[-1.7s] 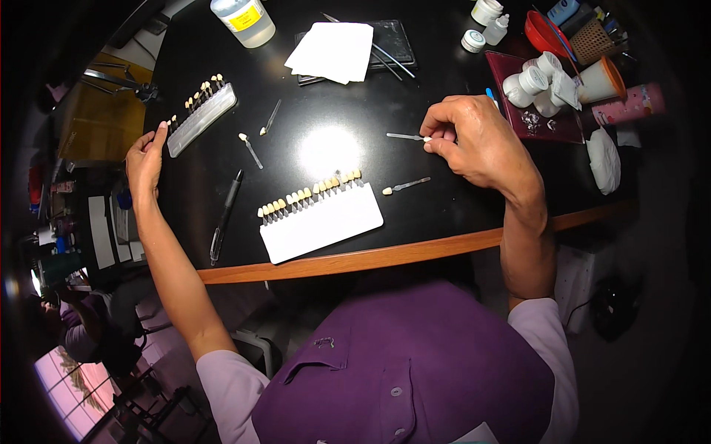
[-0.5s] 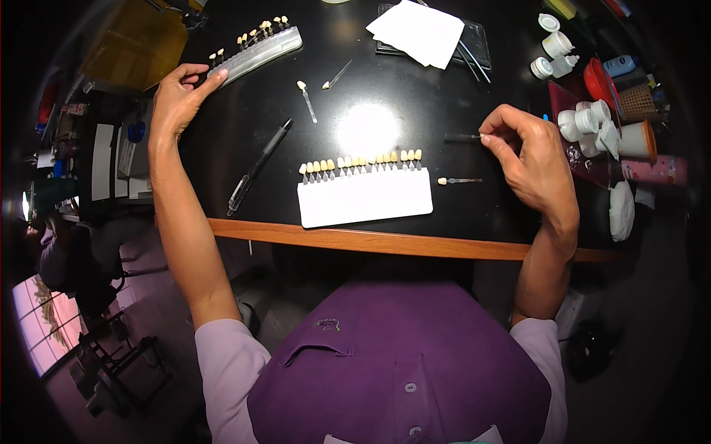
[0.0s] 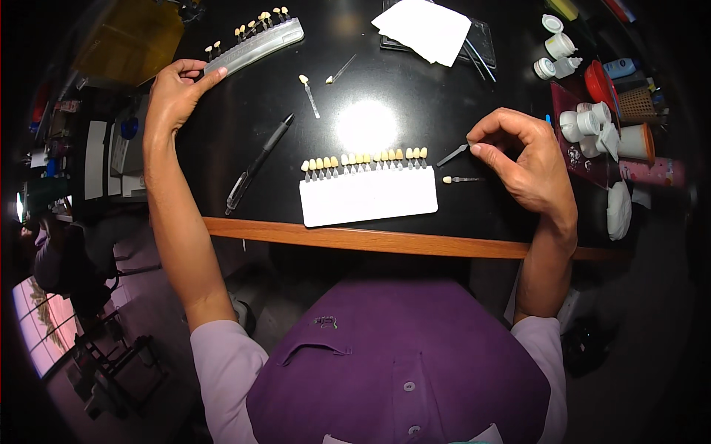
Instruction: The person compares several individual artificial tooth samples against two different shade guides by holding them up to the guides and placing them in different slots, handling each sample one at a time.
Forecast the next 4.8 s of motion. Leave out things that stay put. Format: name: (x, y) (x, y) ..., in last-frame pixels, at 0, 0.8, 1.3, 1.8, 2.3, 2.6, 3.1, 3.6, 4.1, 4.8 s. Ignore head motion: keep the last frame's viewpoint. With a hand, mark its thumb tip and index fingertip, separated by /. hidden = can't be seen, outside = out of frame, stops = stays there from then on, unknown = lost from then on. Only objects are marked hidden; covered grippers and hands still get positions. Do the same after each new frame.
translucent grey shade guide: (254, 47) (252, 45) (264, 52) (285, 70) (279, 70) (279, 65) (279, 68) (294, 67) (342, 100) (347, 104)
tooth sample on metal stem: (454, 153) (455, 144) (453, 148) (457, 146) (454, 147) (454, 148) (452, 149) (450, 143) (436, 150) (436, 150)
tooth sample on metal stem: (257, 28) (253, 30) (266, 38) (290, 53) (285, 53) (286, 48) (292, 49) (307, 48) (358, 79) (367, 85)
pale tooth sample on metal stem: (210, 54) (201, 52) (211, 52) (230, 57) (222, 55) (220, 48) (223, 51) (232, 49) (278, 61) (285, 64)
pale tooth sample on metal stem: (219, 50) (210, 46) (221, 47) (242, 55) (234, 52) (233, 45) (237, 48) (246, 45) (295, 61) (301, 65)
tooth sample on metal stem: (239, 37) (231, 32) (245, 35) (268, 47) (267, 44) (267, 42) (267, 39) (279, 36) (333, 59) (339, 63)
left hand: (225, 70)/(203, 64) (223, 68)/(203, 55) (234, 75)/(224, 56) (247, 92)/(234, 71) (243, 88)/(230, 64) (240, 73)/(234, 50) (244, 78)/(236, 56) (256, 74)/(246, 54) (296, 97)/(284, 71) (303, 102)/(295, 73)
right hand: (480, 143)/(477, 136) (477, 134)/(473, 127) (475, 137)/(472, 131) (477, 137)/(476, 132) (476, 136)/(475, 131) (477, 136)/(475, 131) (476, 136)/(474, 133) (477, 135)/(470, 126) (427, 102)/(434, 93) (432, 97)/(433, 93)

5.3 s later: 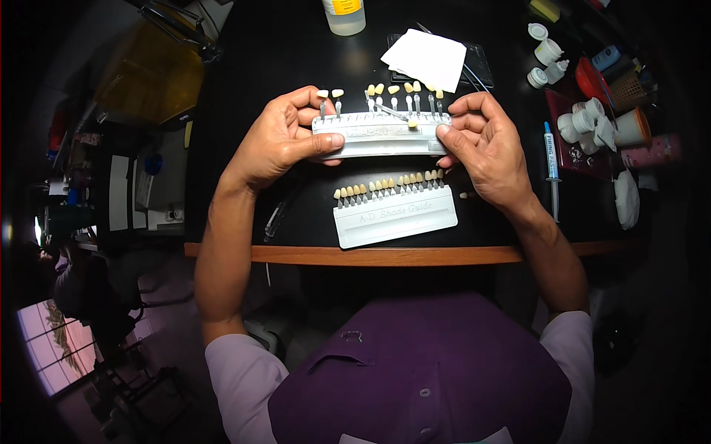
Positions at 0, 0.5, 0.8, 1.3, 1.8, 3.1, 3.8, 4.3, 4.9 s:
translucent grey shade guide: (381, 134) (383, 135) (384, 136) (385, 137) (394, 140) (308, 68) (294, 62) (251, 44) (209, 47)
white A-D shade guide: (396, 215) (396, 215) (396, 215) (396, 215) (396, 215) (396, 215) (396, 215) (387, 185) (288, 90)
tooth sample on metal stem: (398, 115) (403, 116) (402, 115) (402, 118) (410, 121) (428, 128) (417, 128) stops
pale tooth sample on metal stem: (322, 102) (330, 101) (330, 102) (329, 105) (339, 106) (249, 75) (240, 65) (197, 69) (166, 86)
pale tooth sample on metal stem: (338, 102) (346, 101) (345, 102) (344, 104) (354, 105) (260, 68) (253, 59) (204, 59) (171, 75)
tooth sample on metal stem: (371, 98) (377, 101) (377, 101) (376, 102) (387, 105) (283, 51) hidden hidden hidden
left hand: (346, 135)/(333, 113) (353, 137)/(339, 111) (351, 137)/(339, 110) (343, 130)/(343, 112) (357, 140)/(354, 112) (275, 80)/(267, 67) (260, 72)/(254, 57) (218, 68)/(210, 58) (185, 76)/(179, 69)
right hand: (441, 124)/(447, 107) (440, 126)/(443, 111) (441, 126)/(444, 111) (444, 127)/(446, 112) (437, 140)/(448, 122) (446, 132)/(453, 124) (447, 208)/(422, 163) (420, 155)/(389, 127) (311, 71)/(311, 50)

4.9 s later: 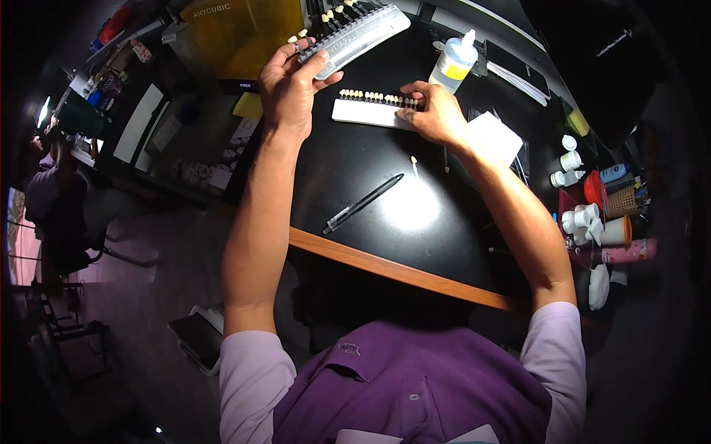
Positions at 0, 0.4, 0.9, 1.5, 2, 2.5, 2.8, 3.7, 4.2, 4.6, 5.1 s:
translucent grey shade guide: (354, 40) (436, 142) (467, 206) (461, 210) (470, 205) (479, 199) stops
black pen: (363, 203) (363, 203) (352, 196) (352, 180) (385, 172) stops
pale tooth sample on metal stem: (295, 44) (369, 92) (449, 162) (438, 170) (445, 164) (452, 158) (459, 159) (455, 161) (453, 165) (453, 163) (455, 157)
pale tooth sample on metal stem: (307, 39) (381, 92) (457, 169) (446, 175) (457, 166) (463, 163) (465, 162) (460, 166) (461, 168) (461, 166) (464, 162)
left hand: (323, 49)/(314, 39) (392, 133)/(397, 113) (347, 202)/(342, 187) (344, 178)/(337, 166) (463, 158)/(459, 155) (467, 177)/(465, 157) (462, 163)/(461, 151) (455, 151)/(462, 148) (459, 156)/(460, 155) (458, 155)/(459, 152) (459, 147)/(463, 142)
right hand: (403, 108)/(407, 90) (505, 152)/(486, 129) (508, 204)/(504, 184) (499, 206)/(496, 186) (510, 200)/(507, 181) (507, 202)/(506, 178) (504, 202)/(507, 181) (504, 202)/(500, 188) (504, 204)/(499, 187) (503, 203)/(501, 186) (504, 206)/(505, 187)

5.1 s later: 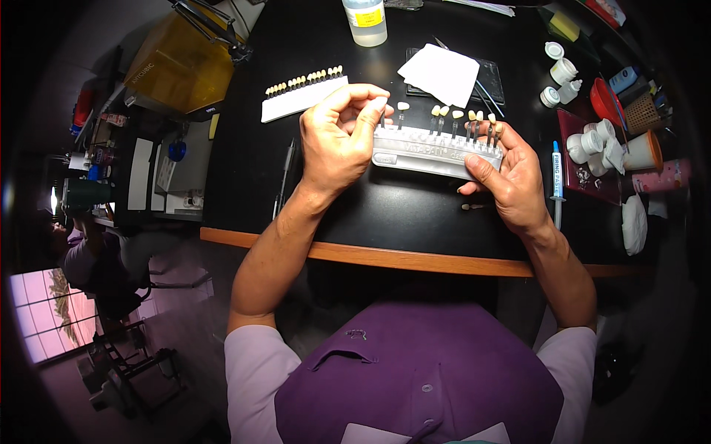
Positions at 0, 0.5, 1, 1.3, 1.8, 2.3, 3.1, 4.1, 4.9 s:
translucent grey shade guide: (434, 153) (425, 173) (428, 172) (428, 171) (429, 172) (431, 174) (432, 170) (431, 175) (426, 183)
pale tooth sample on metal stem: (383, 114) (385, 116) (393, 129) (396, 130) (403, 139) (404, 144) (407, 141) (412, 149) (403, 160)
pale tooth sample on metal stem: (401, 114) (384, 141) (387, 139) (387, 138) hidden hidden (394, 135) (403, 145) (395, 160)
tooth sample on metal stem: (434, 119) (417, 140) (420, 137) (420, 136) (420, 138) (420, 139) (423, 135) (418, 142) (409, 147)
left hand: (383, 101)/(387, 94) (375, 93)/(380, 82) (387, 106)/(391, 99) (389, 107)/(393, 98) (397, 127)/(405, 122) (398, 133)/(403, 134) (391, 114)/(398, 119) (404, 128)/(409, 131) (405, 129)/(405, 130)
right hand: (467, 152)/(466, 127) (457, 167)/(453, 135) (459, 163)/(456, 135) (459, 164)/(456, 136) (461, 162)/(458, 136) (463, 159)/(459, 136) (465, 156)/(458, 133) (460, 161)/(456, 134) (455, 167)/(448, 140)

